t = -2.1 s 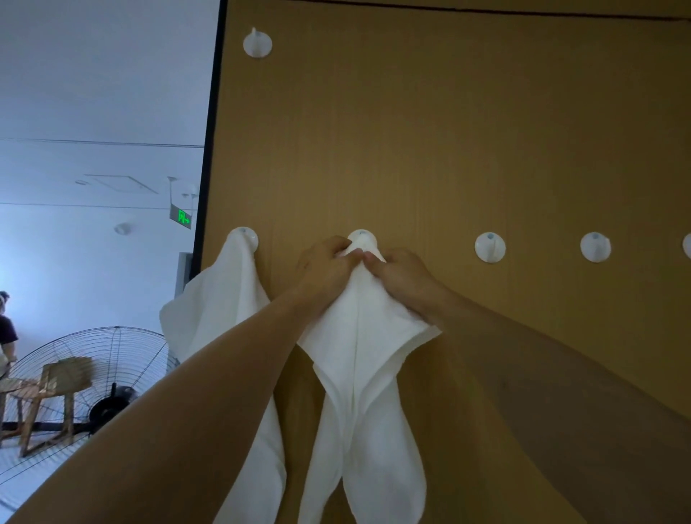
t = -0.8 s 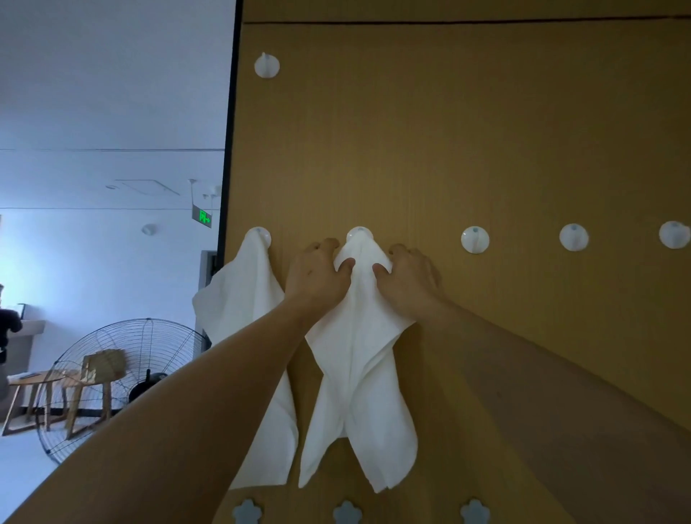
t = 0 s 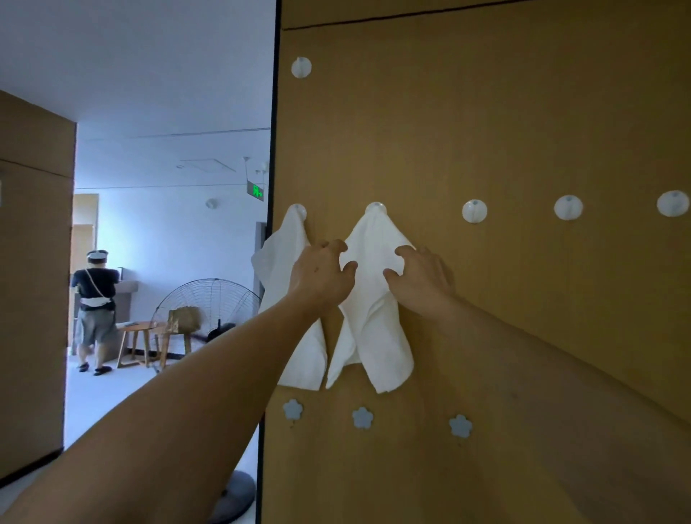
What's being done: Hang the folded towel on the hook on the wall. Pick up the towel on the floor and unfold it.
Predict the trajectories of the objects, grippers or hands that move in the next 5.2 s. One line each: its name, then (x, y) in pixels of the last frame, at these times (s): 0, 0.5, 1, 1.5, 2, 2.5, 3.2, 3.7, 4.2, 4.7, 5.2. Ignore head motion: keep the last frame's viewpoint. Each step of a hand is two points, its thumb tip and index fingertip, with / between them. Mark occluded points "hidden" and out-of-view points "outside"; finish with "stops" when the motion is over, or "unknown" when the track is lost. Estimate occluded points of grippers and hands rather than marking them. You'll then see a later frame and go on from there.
left hand: (357, 257)/(345, 243) (382, 293)/(375, 273) (399, 306)/(400, 288) (517, 359)/(523, 331) unknown
right hand: (385, 267)/(397, 250) (410, 307)/(413, 297) (424, 319)/(443, 294) (545, 388)/(586, 352) unknown

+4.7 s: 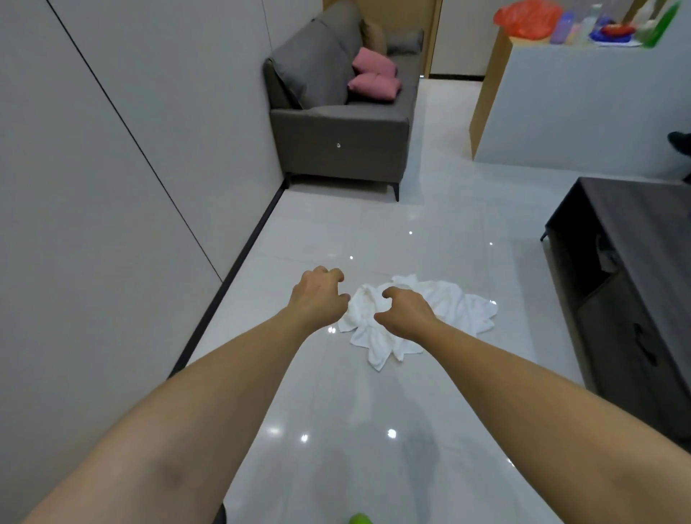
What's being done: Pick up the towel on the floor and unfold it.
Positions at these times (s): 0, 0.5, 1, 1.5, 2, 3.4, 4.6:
white towel: (373, 327) (373, 327) (373, 327) (373, 327) (373, 327) (383, 289) (487, 155)
left hand: (345, 292)/(338, 275) (340, 259)/(339, 251) (342, 263)/(340, 261) (368, 305)/(363, 306) (376, 335)/(372, 335) (374, 257)/(371, 256) outside
right hand: (381, 314)/(386, 290) (363, 275)/(373, 263) (358, 278)/(368, 278) (383, 314)/(388, 318) (389, 341)/(391, 344) (398, 261)/(397, 264) outside/(561, 5)

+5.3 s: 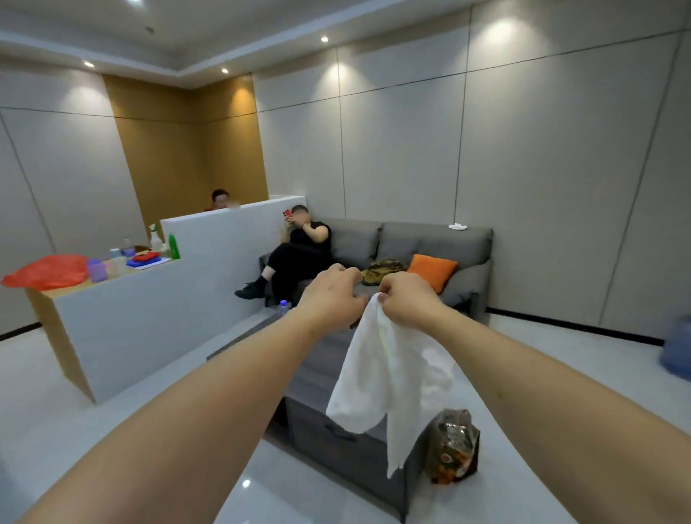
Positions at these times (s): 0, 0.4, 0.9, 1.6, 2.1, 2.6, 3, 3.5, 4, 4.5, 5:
white towel: (389, 373) (489, 379) (469, 310) (427, 276) (390, 276) (369, 281) (342, 285) (339, 274) (349, 312) (354, 341) (309, 244)
left hand: (367, 292)/(359, 276) (461, 287)/(457, 276) (458, 249)/(454, 242) (421, 229)/(416, 227) (375, 223)/(372, 226) (367, 240)/(363, 238) (339, 225)/(340, 227) (305, 219)/(305, 223) (324, 281)/(323, 287) (329, 319)/(331, 323) (291, 177)/(290, 180)
right hand: (379, 292)/(379, 298) (477, 290)/(475, 296) (472, 247)/(472, 251) (421, 222)/(422, 224) (401, 244)/(402, 243) (363, 233)/(362, 226) (349, 256)/(346, 257) (342, 242)/(342, 243) (356, 278)/(359, 277) (352, 309)/(352, 313) (324, 181)/(319, 182)

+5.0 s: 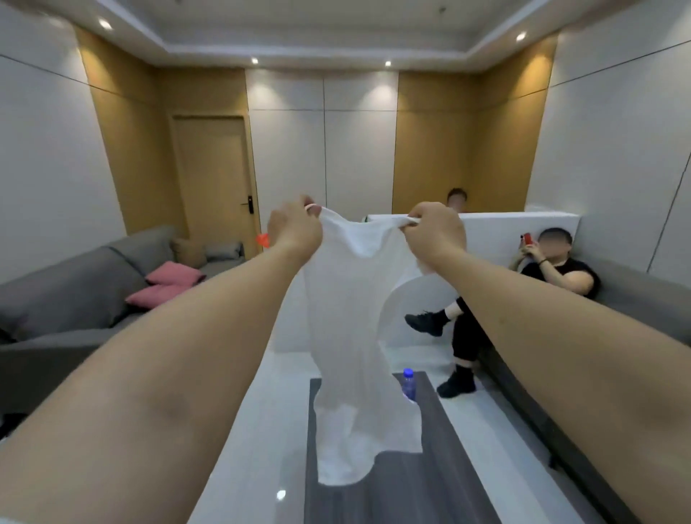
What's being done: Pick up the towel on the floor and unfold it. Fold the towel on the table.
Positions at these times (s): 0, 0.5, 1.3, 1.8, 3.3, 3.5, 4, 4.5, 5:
white towel: (354, 340) (372, 419) outside outside (388, 427) (382, 506) outside outside outside
left hand: (312, 205)/(316, 210) (302, 365)/(304, 375) outside outside (307, 465)/(312, 473) outside outside outside outside
right hand: (413, 222)/(407, 223) (428, 401)/(435, 415) outside outside (475, 469)/(455, 457) outside outside outside outside

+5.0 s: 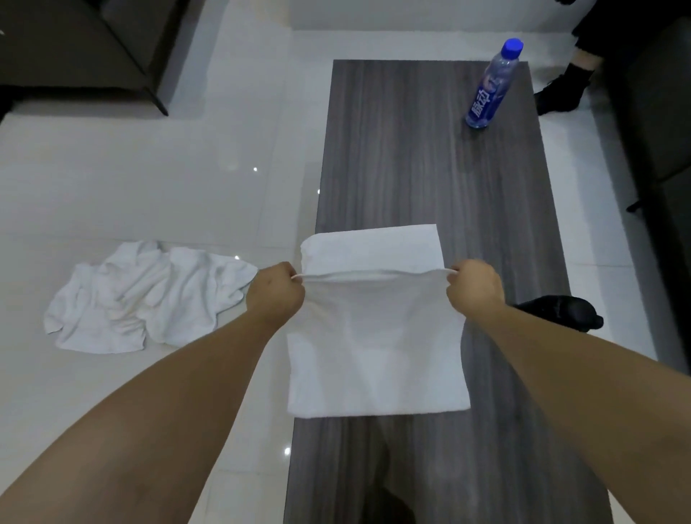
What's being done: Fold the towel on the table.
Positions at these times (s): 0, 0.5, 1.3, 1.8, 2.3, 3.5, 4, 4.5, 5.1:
white towel: (376, 330) (370, 305) (373, 296) (376, 288) (373, 286) (368, 333) outside hidden hidden
left hand: (292, 273)/(293, 279) (292, 232)/(295, 234) (342, 225)/(340, 217) (343, 212)/(336, 213) (342, 219)/(337, 213) (342, 378)/(351, 364) (84, 402)/(145, 359) unknown
right hand: (459, 282)/(457, 286) (433, 221)/(435, 225) (420, 215)/(419, 215) (422, 209)/(418, 207) (414, 208)/(421, 196) (388, 378)/(386, 361) (174, 440)/(268, 415) unknown

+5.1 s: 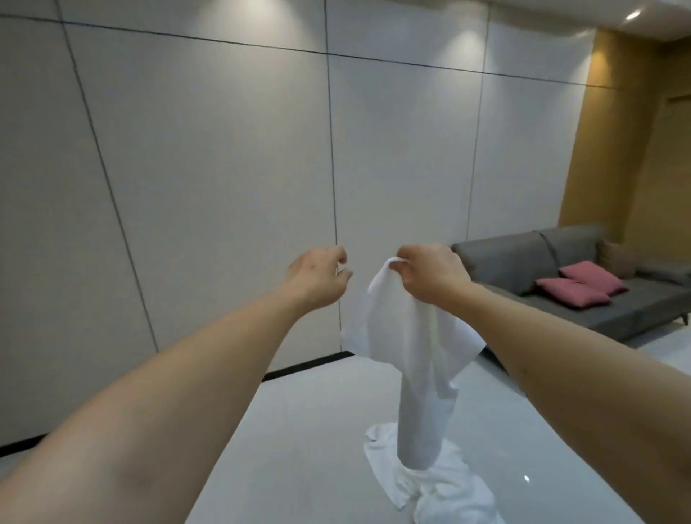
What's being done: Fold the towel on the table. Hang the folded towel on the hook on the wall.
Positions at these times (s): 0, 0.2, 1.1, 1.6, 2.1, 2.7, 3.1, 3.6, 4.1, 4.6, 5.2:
white towel: (419, 346) (320, 348) outside outside outside outside hidden hidden hidden hidden hidden
left hand: (350, 266)/(343, 257) (234, 264)/(230, 255) outside unknown
right hand: (395, 256)/(401, 263) (284, 254)/(296, 263) outside outside outside unknown

